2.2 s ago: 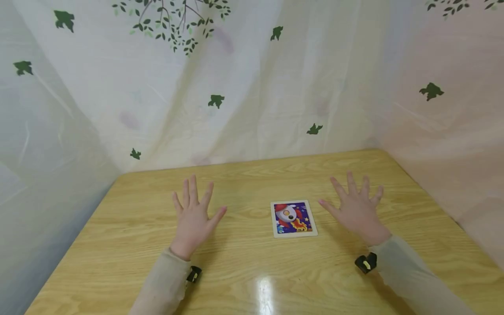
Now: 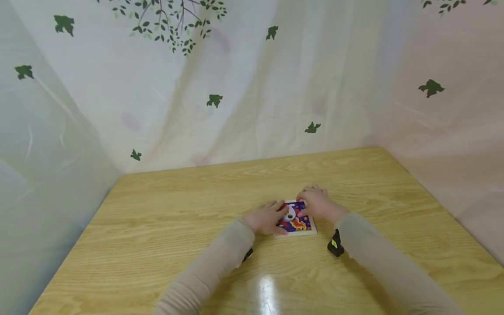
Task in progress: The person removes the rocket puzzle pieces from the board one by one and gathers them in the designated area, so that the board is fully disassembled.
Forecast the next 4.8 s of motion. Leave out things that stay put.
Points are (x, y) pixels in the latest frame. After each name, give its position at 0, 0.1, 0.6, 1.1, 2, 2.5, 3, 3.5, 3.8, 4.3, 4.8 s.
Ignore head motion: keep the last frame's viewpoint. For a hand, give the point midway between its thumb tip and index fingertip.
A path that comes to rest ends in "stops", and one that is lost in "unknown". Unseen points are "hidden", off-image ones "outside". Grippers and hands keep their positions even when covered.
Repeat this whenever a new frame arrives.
purple starry corner puzzle piece: (300, 206) (300, 206) (300, 206) (300, 206) (300, 206) (300, 201) (300, 201) (299, 197) (300, 197) (298, 197) (304, 193)
right hand: (297, 208) (297, 208) (298, 205) (297, 203) (298, 205) (299, 206) (299, 203) (299, 199) (299, 199) (298, 198) (303, 193)

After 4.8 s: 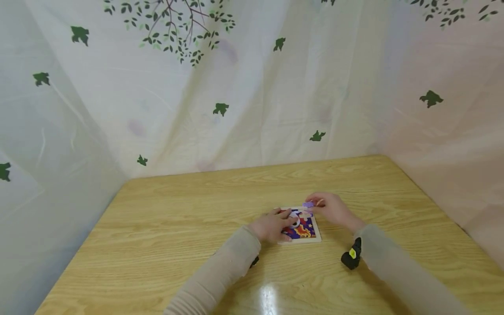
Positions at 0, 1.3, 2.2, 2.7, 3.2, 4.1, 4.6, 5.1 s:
purple starry corner puzzle piece: (309, 206) (349, 209) (361, 207) stops
right hand: (307, 205) (349, 209) (360, 206) stops

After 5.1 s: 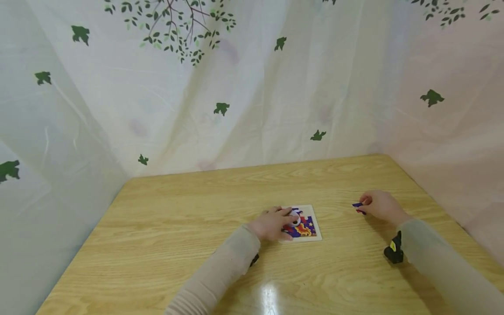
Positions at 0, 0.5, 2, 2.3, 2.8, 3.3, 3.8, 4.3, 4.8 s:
right hand: (360, 207) (346, 207) (307, 209) (302, 210) (299, 212) stops

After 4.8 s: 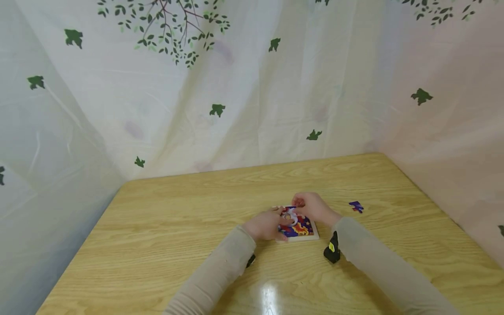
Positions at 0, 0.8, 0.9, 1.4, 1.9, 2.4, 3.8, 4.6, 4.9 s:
red, white and navy edge puzzle piece: (292, 211) (306, 203) (309, 203) (321, 207) (337, 206) (343, 207) stops
right hand: (294, 209) (306, 201) (308, 201) (319, 206) (334, 205) stops

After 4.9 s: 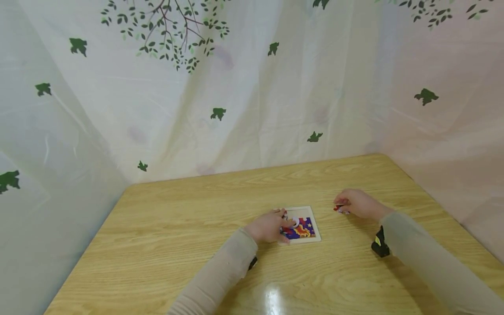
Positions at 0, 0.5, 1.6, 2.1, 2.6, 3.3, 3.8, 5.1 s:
left hand: (295, 232) (295, 231) (286, 232) (283, 232) stops
right hand: (336, 207) (325, 209) (307, 216) (296, 212) (286, 215) stops

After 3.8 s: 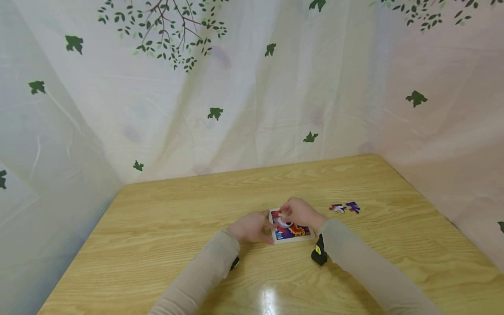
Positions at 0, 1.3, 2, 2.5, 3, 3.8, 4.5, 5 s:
red rocket-nose corner puzzle piece: (276, 214) (277, 214) (278, 212) (281, 211) (288, 211) (302, 211) (315, 209) (322, 208)
right hand: (282, 215) (280, 214) (279, 212) (282, 211) (289, 210) (304, 211) (316, 209) (323, 208)

